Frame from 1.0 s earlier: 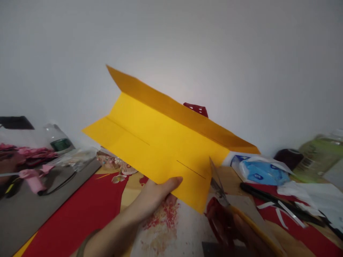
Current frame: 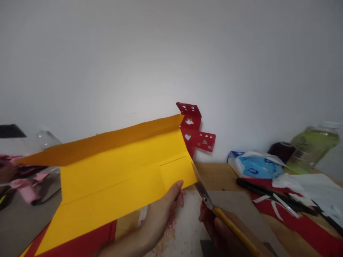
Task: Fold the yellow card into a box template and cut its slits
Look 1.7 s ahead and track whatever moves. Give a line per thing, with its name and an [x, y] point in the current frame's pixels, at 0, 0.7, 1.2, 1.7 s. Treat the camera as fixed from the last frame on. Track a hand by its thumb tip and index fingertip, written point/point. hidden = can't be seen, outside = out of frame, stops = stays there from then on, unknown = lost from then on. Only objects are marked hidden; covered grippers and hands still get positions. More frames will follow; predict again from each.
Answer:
large folded yellow card: [115, 175] [111, 179] [109, 181] [110, 182]

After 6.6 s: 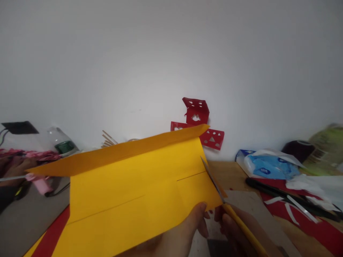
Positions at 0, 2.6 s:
large folded yellow card: [137, 186] [212, 189]
yellow-handled scissors: [224, 202] [255, 197]
left hand: [203, 197]/[202, 235] [218, 221]/[221, 225]
right hand: [217, 208]/[221, 226] [228, 205]/[231, 199]

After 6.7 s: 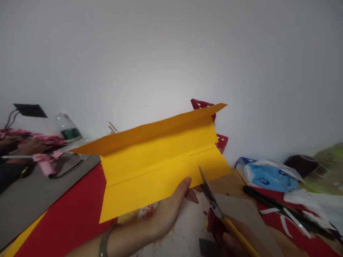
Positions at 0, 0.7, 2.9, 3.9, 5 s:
large folded yellow card: [158, 161] [160, 162] [159, 163] [159, 163] [165, 163]
left hand: [186, 176]/[193, 205] [187, 179]/[193, 203] [189, 179]/[196, 206] [188, 180]/[196, 206] [190, 182]/[199, 210]
right hand: [218, 233]/[213, 237] [216, 230]/[206, 235] unknown

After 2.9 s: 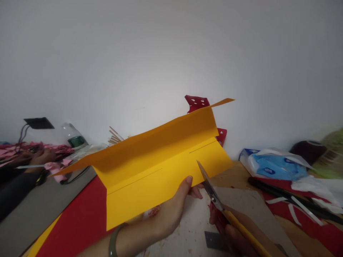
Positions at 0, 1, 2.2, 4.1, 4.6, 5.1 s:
large folded yellow card: [158, 161] [158, 161] [165, 161] [174, 173] [174, 175] [174, 177]
left hand: [187, 174]/[197, 199] [186, 174]/[197, 199] [189, 177]/[200, 203] [199, 192]/[207, 224] [197, 195]/[209, 235] [199, 196]/[208, 230]

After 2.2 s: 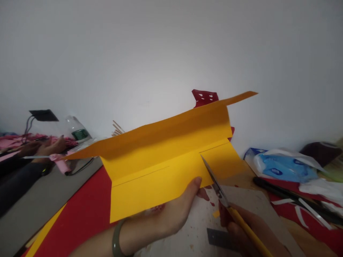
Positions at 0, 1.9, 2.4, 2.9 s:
large folded yellow card: [169, 157] [178, 170] [178, 172] [178, 174]
left hand: [194, 174]/[205, 201] [204, 190]/[212, 223] [202, 193]/[213, 234] [204, 194]/[212, 228]
right hand: [223, 217]/[229, 231] [228, 217]/[213, 227] [222, 210]/[213, 230] [223, 211]/[215, 228]

